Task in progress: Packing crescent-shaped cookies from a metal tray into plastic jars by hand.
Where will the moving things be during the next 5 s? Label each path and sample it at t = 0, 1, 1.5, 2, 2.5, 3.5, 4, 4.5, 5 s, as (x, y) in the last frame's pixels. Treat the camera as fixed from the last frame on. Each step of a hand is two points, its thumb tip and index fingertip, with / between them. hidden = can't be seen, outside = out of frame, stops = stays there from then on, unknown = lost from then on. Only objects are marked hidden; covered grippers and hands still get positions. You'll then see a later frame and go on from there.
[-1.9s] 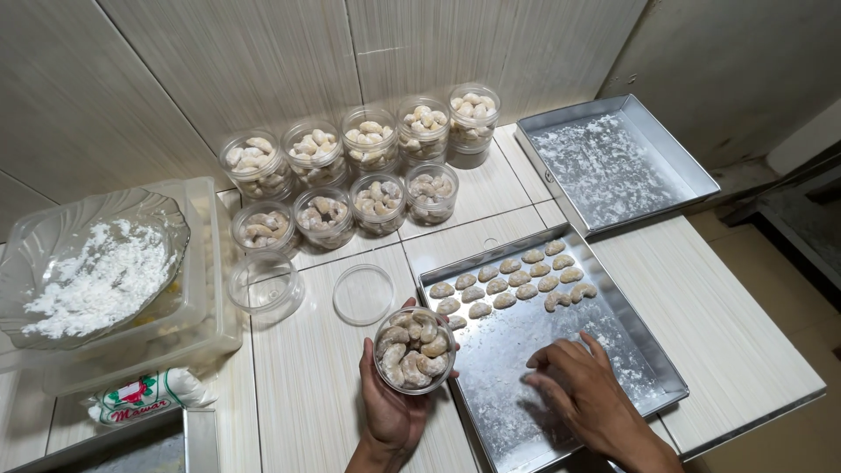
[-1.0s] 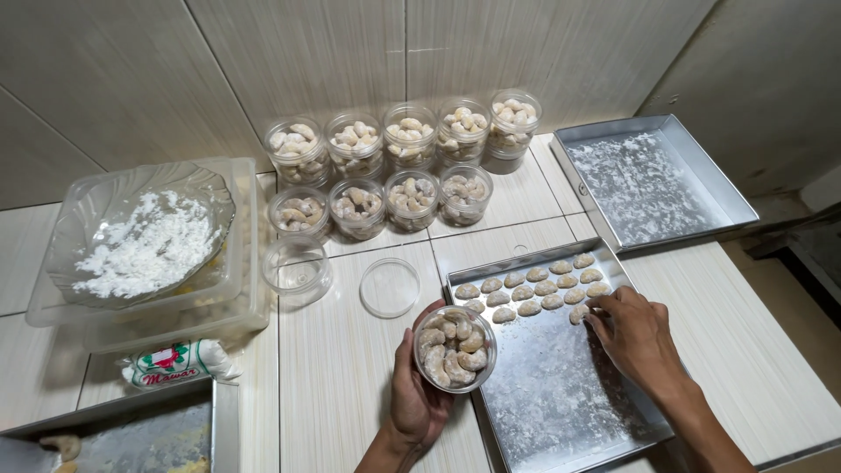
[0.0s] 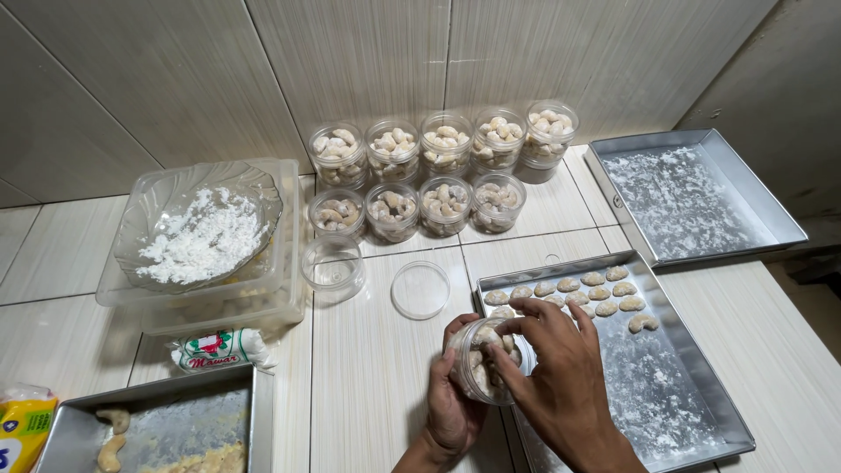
clear plastic jar of cookies: (489, 361) (474, 349) (466, 348) (462, 349) (471, 344) (485, 361) stops
sugar-dusted crescent cookie: (643, 322) (643, 322) (643, 322) (643, 322) (638, 323) (483, 362) (479, 362) stops
left hand: (454, 348)/(477, 311) (430, 338)/(464, 310) (426, 336)/(461, 311) (427, 332)/(466, 305) (434, 337)/(463, 301) (445, 339)/(486, 314) (442, 337)/(484, 314) stops
right hand: (492, 356)/(501, 341) (588, 373)/(604, 400) (614, 401)/(611, 404) (653, 363)/(653, 338) (655, 341)/(650, 318) (496, 383)/(493, 356) (544, 367)/(557, 369) (606, 393)/(599, 382) (620, 404)/(626, 399)

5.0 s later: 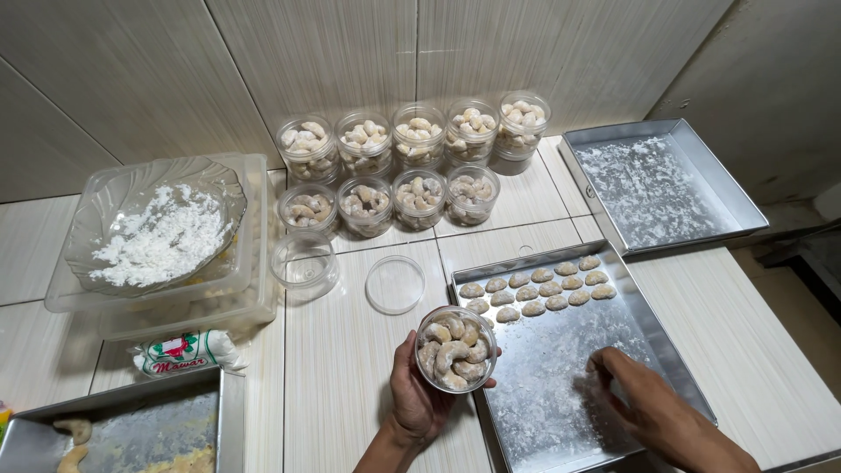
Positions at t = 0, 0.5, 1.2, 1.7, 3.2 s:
clear plastic jar of cookies: (456, 349) (455, 349) (458, 346) (437, 349) (362, 402)
clear round plastic lid: (394, 284) (394, 284) (394, 284) (394, 284) (359, 399)
left hand: (412, 330)/(461, 312) (413, 331)/(455, 311) (414, 330)/(454, 306) (387, 340)/(425, 306) (310, 377)/(371, 347)
right hand: (594, 390)/(601, 385) (592, 397)/(610, 390) (595, 389)/(578, 353) (592, 392)/(543, 313) (342, 464)/(310, 357)

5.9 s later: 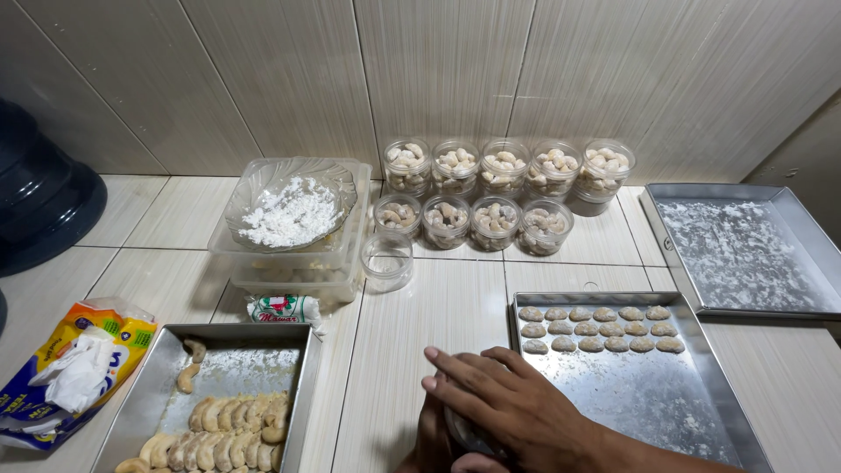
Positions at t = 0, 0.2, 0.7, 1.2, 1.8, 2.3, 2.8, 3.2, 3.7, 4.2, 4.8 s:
clear plastic jar of cookies: (470, 423) (464, 383) (566, 269) (612, 240) (597, 226) (607, 220) (606, 218) (613, 220) stops
clear round plastic lid: (473, 415) (466, 376) (570, 263) (615, 233) (599, 220) (609, 214) (609, 212) (616, 215) stops
clear plastic jar of cookies: (445, 221) (445, 221) (445, 221) (445, 221) (445, 221) (451, 218) (454, 217) (462, 218) stops
clear plastic jar of cookies: (495, 222) (495, 222) (495, 222) (495, 222) (495, 222) (495, 222) (503, 218) (512, 219) stops
clear plastic jar of cookies: (545, 226) (545, 226) (545, 226) (545, 226) (545, 226) (551, 220) (552, 219) (560, 219) stops
right hand: (449, 471)/(427, 382) (449, 450)/(444, 333) (541, 301)/(588, 202) (588, 254)/(637, 189) (574, 241)/(623, 180) (556, 251)/(545, 214) (561, 238)/(549, 212) (571, 237)/(557, 212) (569, 239)/(558, 210) (550, 240)/(521, 220) (542, 239)/(524, 214)

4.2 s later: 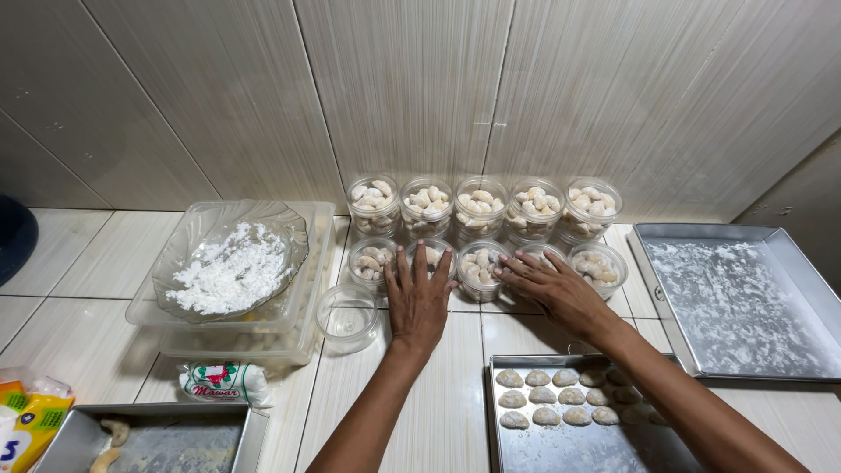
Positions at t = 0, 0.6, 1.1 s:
left hand: (454, 283)/(446, 248) (466, 292)/(442, 248) (376, 333)/(344, 302)
right hand: (526, 293)/(494, 270) (517, 293)/(497, 265) (495, 350)/(474, 314)

